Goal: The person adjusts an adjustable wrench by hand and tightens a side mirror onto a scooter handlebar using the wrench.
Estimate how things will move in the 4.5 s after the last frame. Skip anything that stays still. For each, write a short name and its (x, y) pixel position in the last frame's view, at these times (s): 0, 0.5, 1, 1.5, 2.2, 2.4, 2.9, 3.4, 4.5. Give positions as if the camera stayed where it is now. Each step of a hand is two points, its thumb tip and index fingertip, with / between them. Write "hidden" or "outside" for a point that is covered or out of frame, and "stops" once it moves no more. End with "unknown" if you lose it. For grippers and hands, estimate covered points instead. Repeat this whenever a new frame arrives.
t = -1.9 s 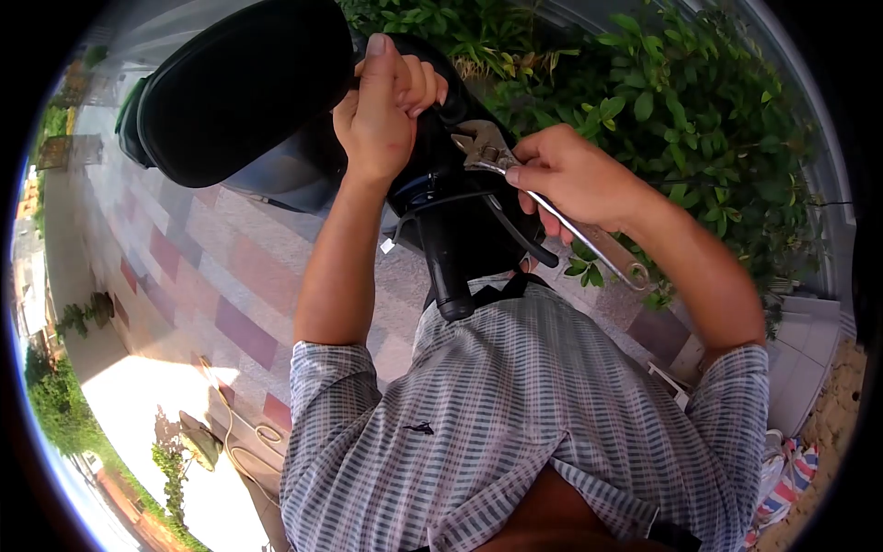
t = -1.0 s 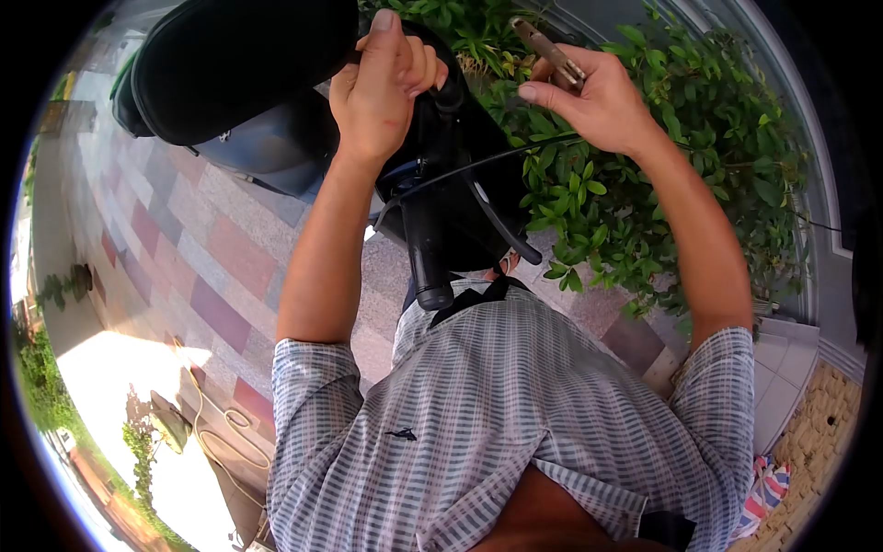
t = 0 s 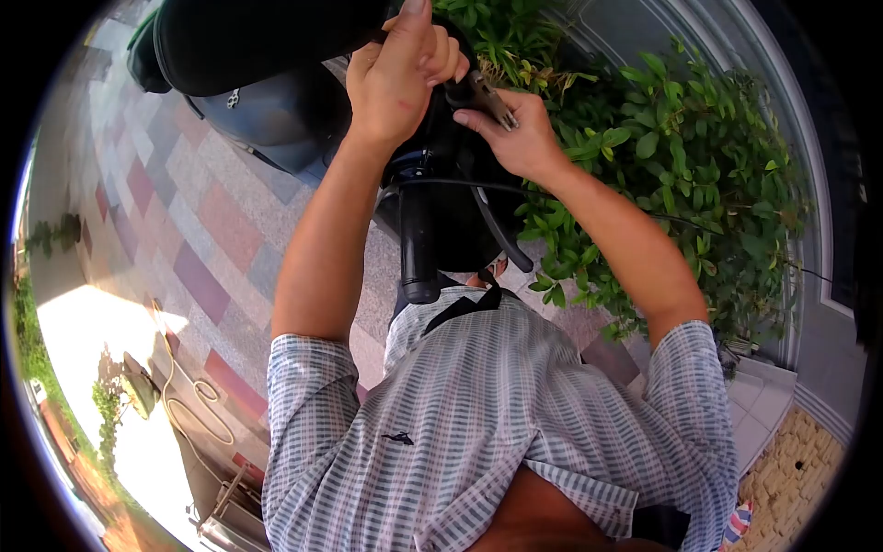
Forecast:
silver adjustable wrench: (494, 105) (500, 122) (501, 115) (498, 118) (502, 122) (506, 123) (518, 129) (642, 173) (551, 192)
black scooter side mirror: (269, 30) (262, 40) (264, 31) (267, 14) outside outside outside (645, 47) (538, 71)
left hand: outside/(407, 56) (409, 8)/(415, 44) outside/(405, 59) outside/(405, 59) outside/(387, 37) outside/(408, 10) outside/(485, 8) (615, 76)/(549, 70) (490, 102)/(510, 91)
right hand: (456, 113)/(470, 115) (464, 120)/(464, 117) (464, 118)/(466, 110) (456, 116)/(468, 112) (464, 112)/(468, 107) (465, 116)/(466, 110) (479, 118)/(471, 108) (609, 173)/(620, 156) (440, 85)/(447, 89)

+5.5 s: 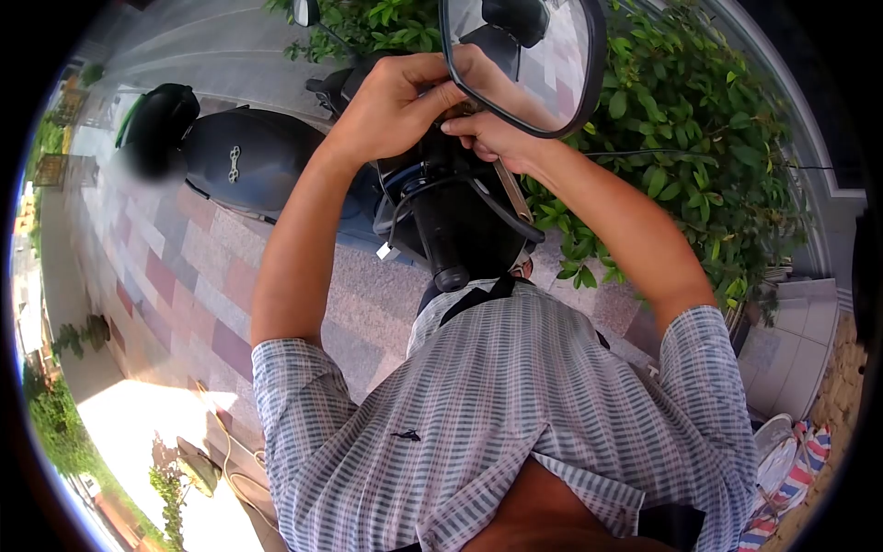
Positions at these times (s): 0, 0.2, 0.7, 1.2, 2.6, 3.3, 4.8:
silver adjustable wrench: (502, 168) (501, 171) (500, 174) (499, 177) (553, 175) (527, 144) (516, 202)
black scooter side mirror: (521, 58) (526, 59) (528, 63) (462, 68) (301, 79) (318, 83) (310, 87)
left hand: (459, 87)/(464, 85) (459, 89)/(465, 86) (462, 90)/(475, 86) (443, 90)/(444, 97) (445, 88)/(446, 65) (422, 39)/(431, 95) (432, 38)/(432, 96)
right hand: (436, 105)/(453, 125) (440, 116)/(449, 117) (438, 114)/(445, 114) (445, 119)/(441, 112) (527, 158)/(515, 149) (501, 132)/(490, 128) (476, 152)/(482, 161)

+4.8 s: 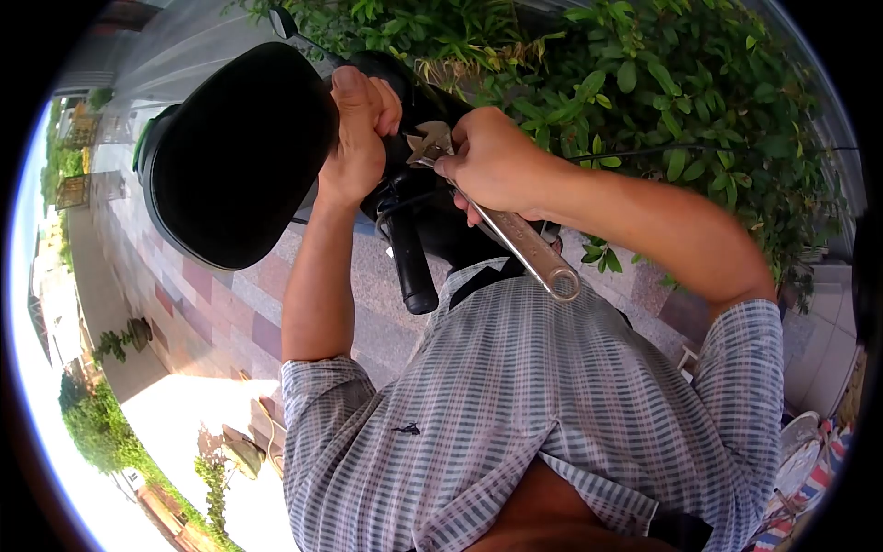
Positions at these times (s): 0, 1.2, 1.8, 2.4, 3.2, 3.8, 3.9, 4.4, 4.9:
silver adjustable wrench: (490, 214) (437, 83) (425, 71) (455, 76) (437, 72) (443, 80) (446, 84) (509, 153) (484, 203)
black scooter side mirror: (239, 155) (220, 165) (221, 170) (230, 180) (225, 186) (227, 180) (229, 177) (225, 168) (213, 164)
left hand: (343, 68)/(372, 121) (312, 82)/(346, 129) (315, 87)/(345, 133) (316, 84)/(345, 135) (294, 84)/(335, 133) (295, 95)/(338, 134) (297, 93)/(338, 131) stops
right hand: (439, 166)/(450, 171) (411, 90)/(388, 84) (401, 80)/(374, 83) (455, 86)/(436, 77) (436, 88)/(427, 77) (443, 96)/(433, 82) (449, 100)/(443, 86) (468, 149)/(481, 136) (438, 160)/(450, 162)

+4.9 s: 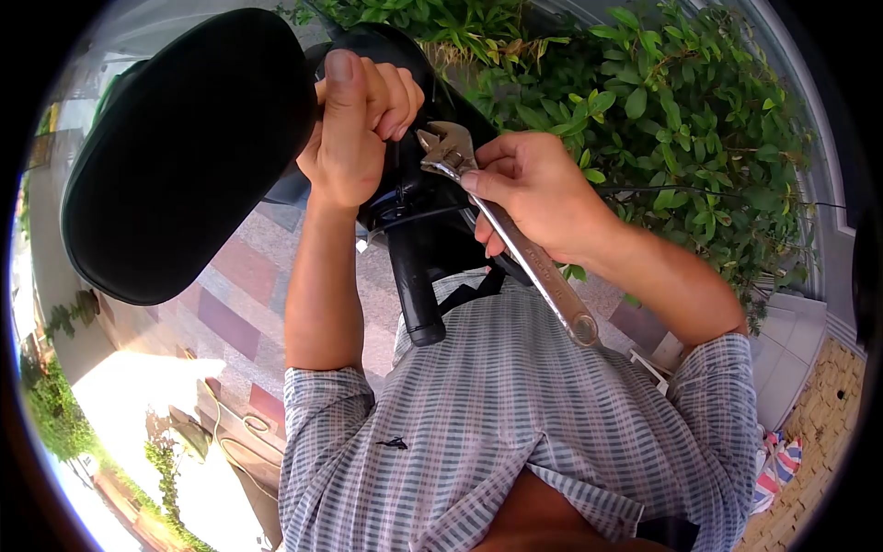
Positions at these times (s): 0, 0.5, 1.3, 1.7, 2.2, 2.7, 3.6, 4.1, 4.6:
silver adjustable wrench: (508, 232) (474, 255) (426, 260) (344, 233) (519, 220) (507, 229) (354, 245) (537, 187) (445, 70)
black scooter side mirror: (189, 155) (196, 159) (196, 167) (199, 146) (191, 144) (193, 144) (209, 177) (187, 131) (182, 129)
left hand: (330, 61)/(360, 126) (347, 59)/(373, 126) (360, 56)/(376, 128) (369, 51)/(375, 124) (356, 54)/(366, 120) (352, 52)/(365, 119) (401, 65)/(394, 129) (333, 47)/(354, 115) (307, 56)/(356, 97)
right hand: (467, 178)/(472, 178) (436, 183)/(455, 189) (408, 185)/(413, 219) (370, 161)/(346, 186) (477, 165)/(475, 201) (466, 179)/(470, 209) (373, 170)/(355, 203) (502, 160)/(504, 172) (431, 112)/(418, 101)

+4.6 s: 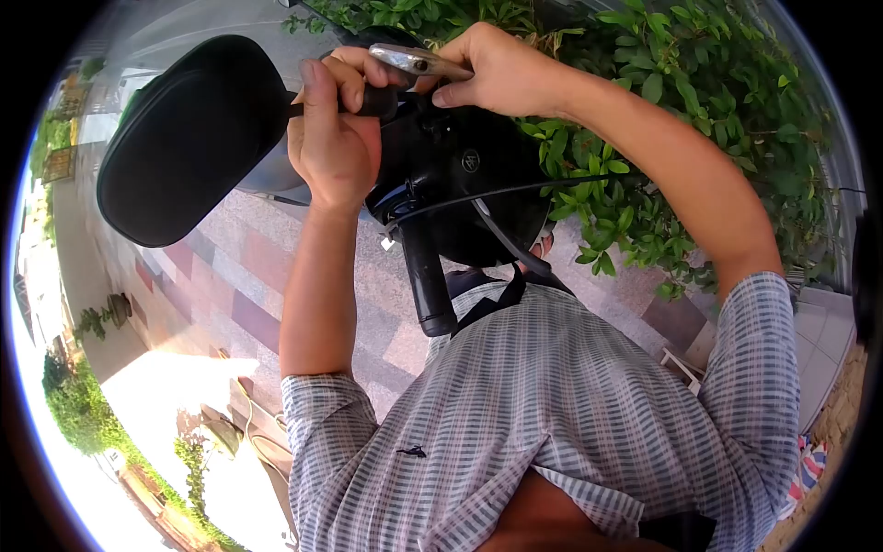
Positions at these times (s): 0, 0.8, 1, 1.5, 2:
silver adjustable wrench: (444, 66) (451, 101) (447, 100) (453, 99) (454, 104)
black scooter side mirror: (193, 141) (206, 83) (196, 99) (191, 108) (194, 127)
left hand: (301, 66)/(352, 99) (291, 48)/(326, 73) (291, 53)/(329, 81) (282, 64)/(333, 76) (296, 66)/(349, 80)
right hand: (434, 108)/(422, 98) (432, 128)/(442, 127) (433, 130)/(440, 124) stops

